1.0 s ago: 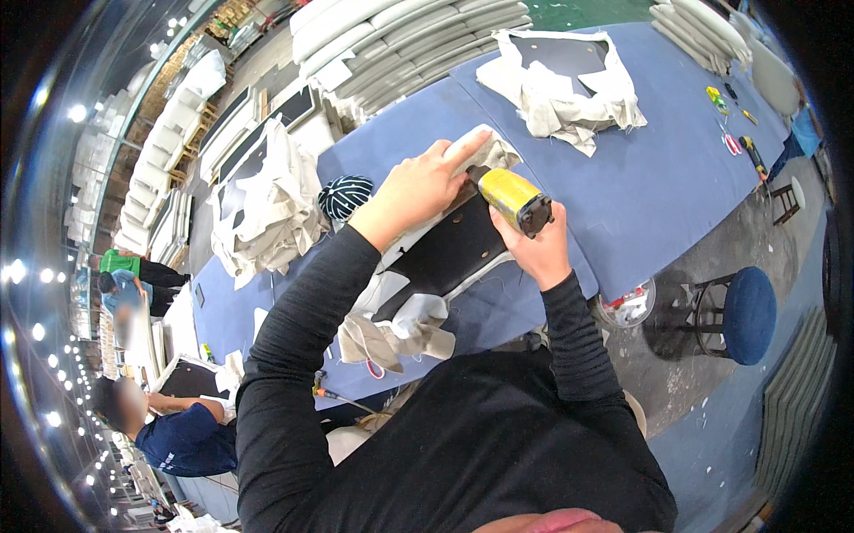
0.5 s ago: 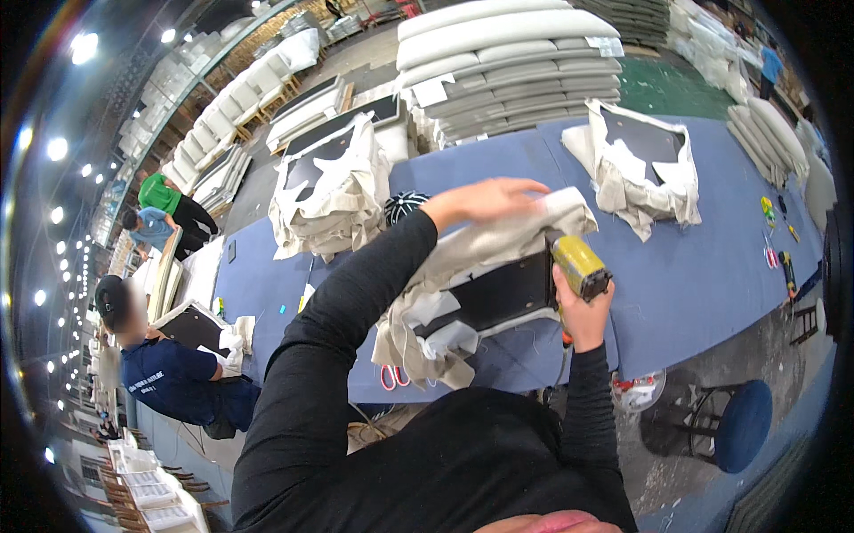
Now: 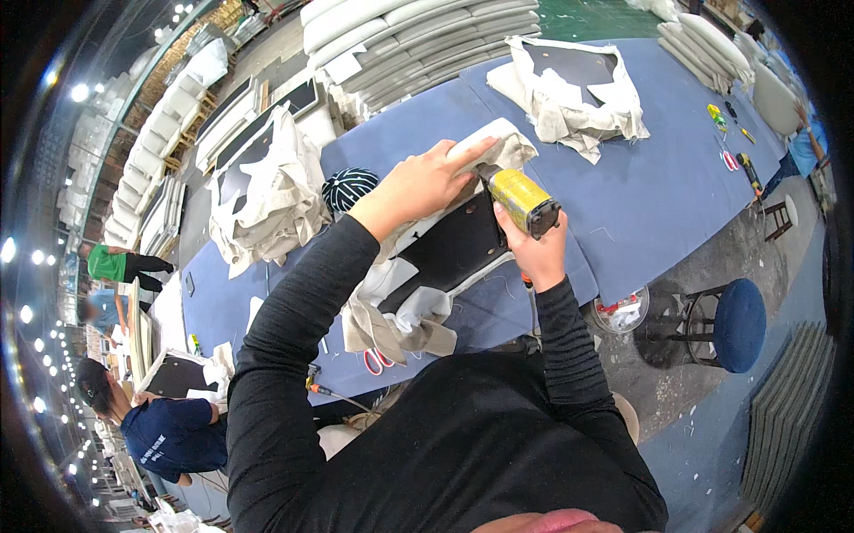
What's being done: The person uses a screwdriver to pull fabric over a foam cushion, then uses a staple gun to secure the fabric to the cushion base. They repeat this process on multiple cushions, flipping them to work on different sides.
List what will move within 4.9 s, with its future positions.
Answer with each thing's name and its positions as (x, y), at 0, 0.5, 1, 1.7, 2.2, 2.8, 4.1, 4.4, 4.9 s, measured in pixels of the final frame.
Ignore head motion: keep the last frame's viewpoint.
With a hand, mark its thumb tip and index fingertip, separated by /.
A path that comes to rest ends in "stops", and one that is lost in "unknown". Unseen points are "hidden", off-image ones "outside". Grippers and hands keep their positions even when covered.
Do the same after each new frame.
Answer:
beige fabric-covered seat cushion: (443, 240) (439, 237) (435, 234) (432, 239) (435, 236) (432, 238) (424, 244) (419, 235) (414, 303)
yellow pneumatic staple gun: (522, 201) (503, 206) (500, 209) (495, 221) (476, 226) (473, 236) (441, 259) (431, 261) (589, 248)
left hand: (467, 177)/(493, 138) (458, 185)/(494, 140) (444, 164)/(450, 136) (443, 196)/(470, 150) (432, 205)/(470, 152) (427, 208)/(453, 162) (402, 225)/(433, 174) (404, 230)/(433, 174) (369, 350)/(353, 301)
right hand: (497, 205)/(503, 191) (486, 221)/(491, 195) (480, 218)/(488, 189) (471, 228)/(478, 211) (462, 241)/(467, 209) (455, 246)/(464, 210) (430, 269)/(432, 229) (422, 272)/(425, 234) (586, 263)/(586, 232)

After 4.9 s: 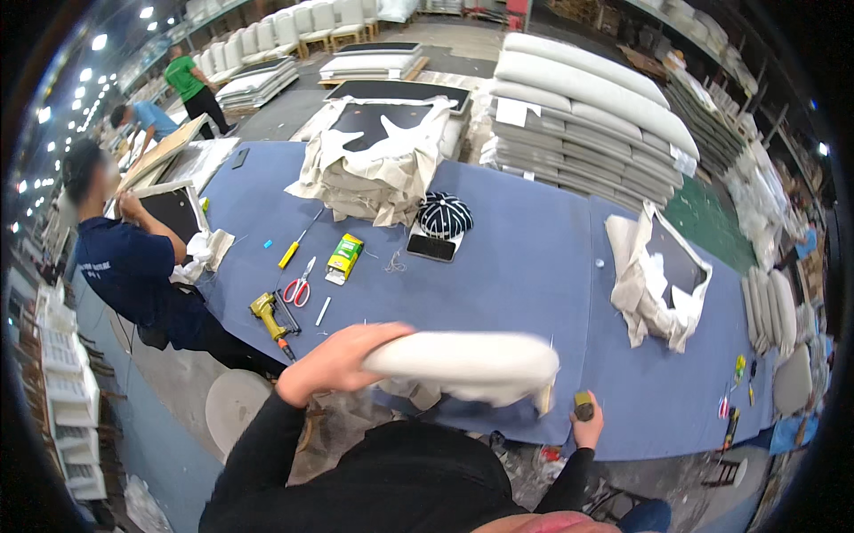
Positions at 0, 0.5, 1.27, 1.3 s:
beige fabric-covered seat cushion: (460, 369) (398, 414) (474, 355) (473, 355)
left hand: (390, 376)/(411, 328) (303, 382)/(306, 362) (370, 374)/(379, 365) (370, 373)/(379, 363)
right hand: (571, 414)/(589, 391) (478, 387)/(462, 391) (522, 414)/(560, 400) (521, 414)/(560, 401)

